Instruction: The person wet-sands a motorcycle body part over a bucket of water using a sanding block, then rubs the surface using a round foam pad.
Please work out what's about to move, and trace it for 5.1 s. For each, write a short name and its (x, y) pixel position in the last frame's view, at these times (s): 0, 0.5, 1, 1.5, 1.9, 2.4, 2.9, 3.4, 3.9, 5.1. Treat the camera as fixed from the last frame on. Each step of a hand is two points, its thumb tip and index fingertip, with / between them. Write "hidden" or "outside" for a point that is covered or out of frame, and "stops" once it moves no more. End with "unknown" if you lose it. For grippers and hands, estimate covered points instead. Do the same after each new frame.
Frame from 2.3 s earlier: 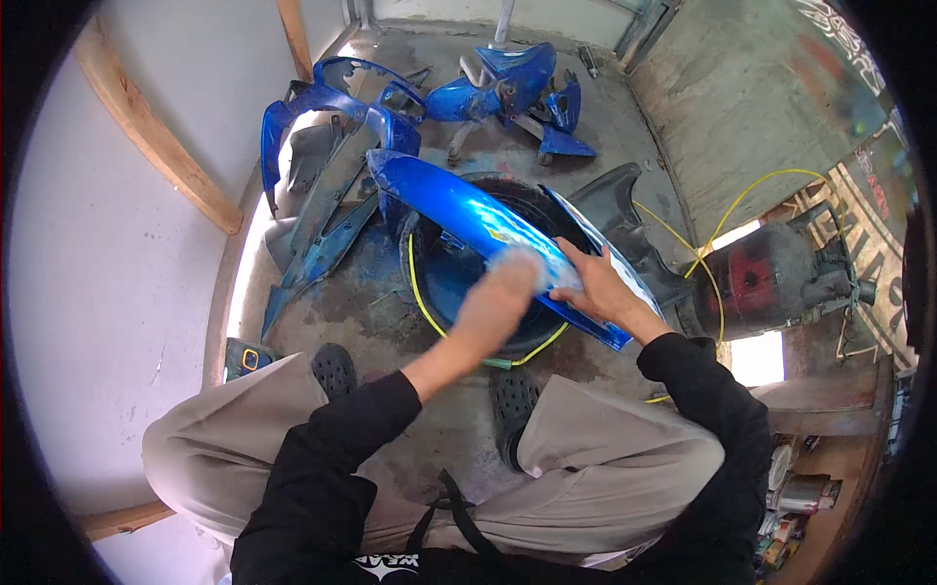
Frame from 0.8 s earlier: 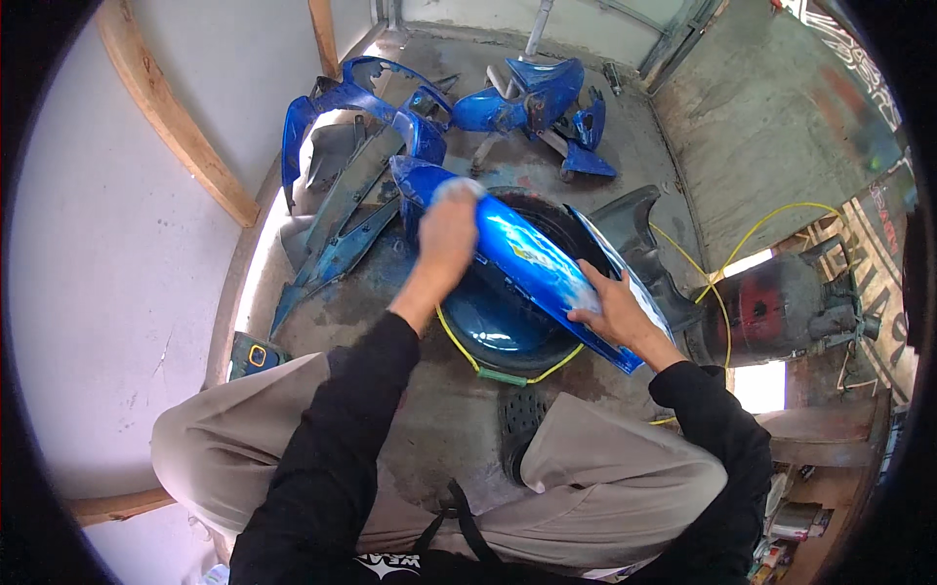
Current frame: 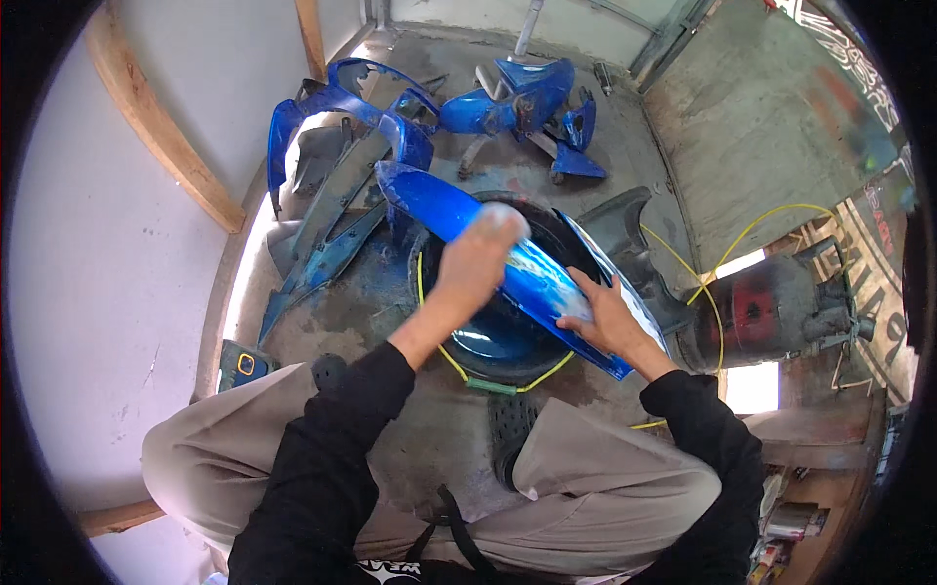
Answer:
round whitish foam pad: (501, 225) (479, 211) (511, 244) (520, 253) (476, 223) (444, 212) (419, 209) (401, 202) (404, 201) (496, 239)
left hand: (494, 231)/(507, 217) (477, 211)/(485, 200) (503, 253)/(515, 231) (515, 262)/(528, 239) (485, 239)/(493, 217) (463, 228)/(469, 205) (435, 222)/(445, 197) (424, 210)/(430, 198) (431, 208)/(434, 199) (505, 260)/(518, 233)

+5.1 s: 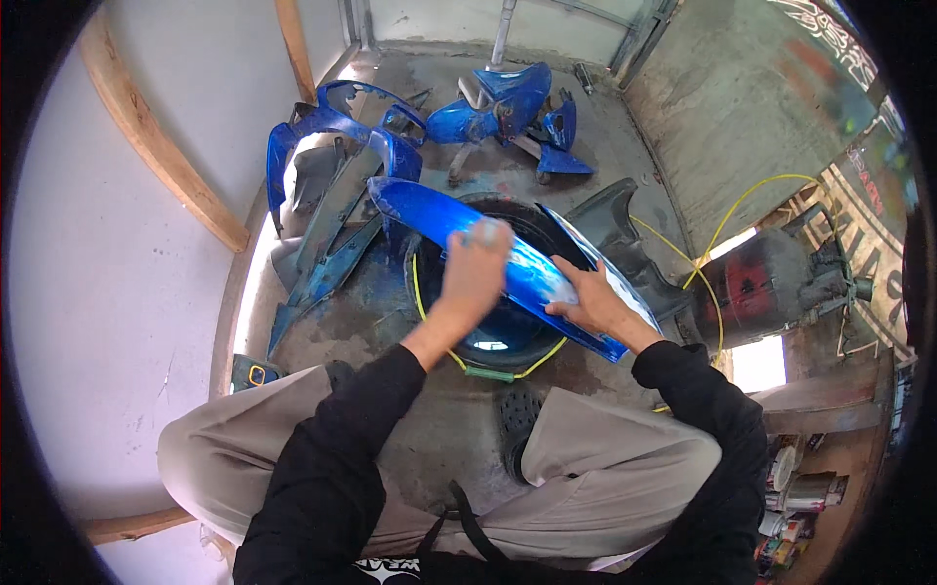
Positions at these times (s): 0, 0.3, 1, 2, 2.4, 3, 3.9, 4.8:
round whitish foam pad: (488, 237) (439, 225) (503, 283) (509, 300) (497, 289) (506, 294) (511, 299) (465, 242)
left hand: (497, 256)/(507, 230) (460, 241)/(469, 219) (506, 303)/(518, 274) (509, 313)/(519, 284) (499, 304)/(504, 274) (506, 307)/(517, 278) (509, 313)/(522, 284) (473, 261)/(478, 232)

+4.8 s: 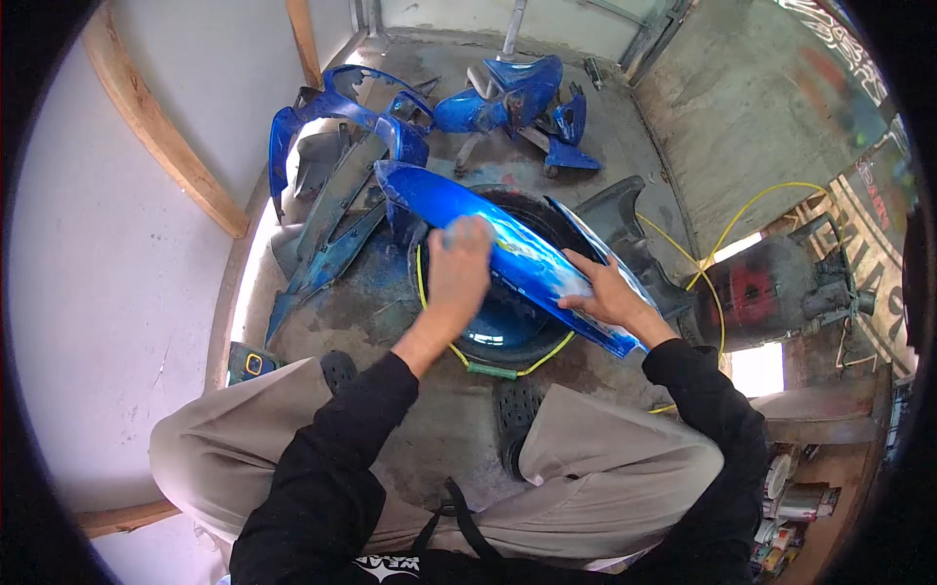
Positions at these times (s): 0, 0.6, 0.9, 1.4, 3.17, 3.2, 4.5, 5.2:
round whitish foam pad: (470, 234) (489, 243) (403, 194) (404, 187) (505, 237) (510, 240) (395, 192) (460, 204)
left hand: (478, 253)/(484, 224) (490, 250)/(492, 220) (423, 203)/(422, 191) (426, 195)/(421, 183) (497, 239)/(499, 216) (506, 249)/(513, 224) (417, 202)/(419, 189) (475, 223)/(482, 202)

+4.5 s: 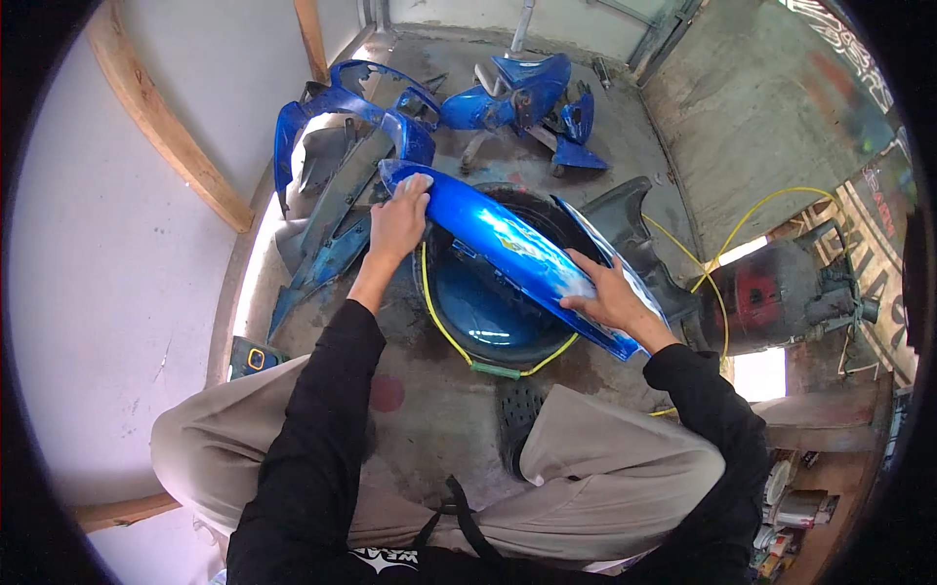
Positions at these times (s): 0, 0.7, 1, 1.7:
round whitish foam pad: (413, 189) (478, 203) (461, 190) (445, 203)
left hand: (434, 199)/(437, 186) (492, 222)/(499, 202) (468, 201)/(476, 186) (467, 221)/(468, 193)

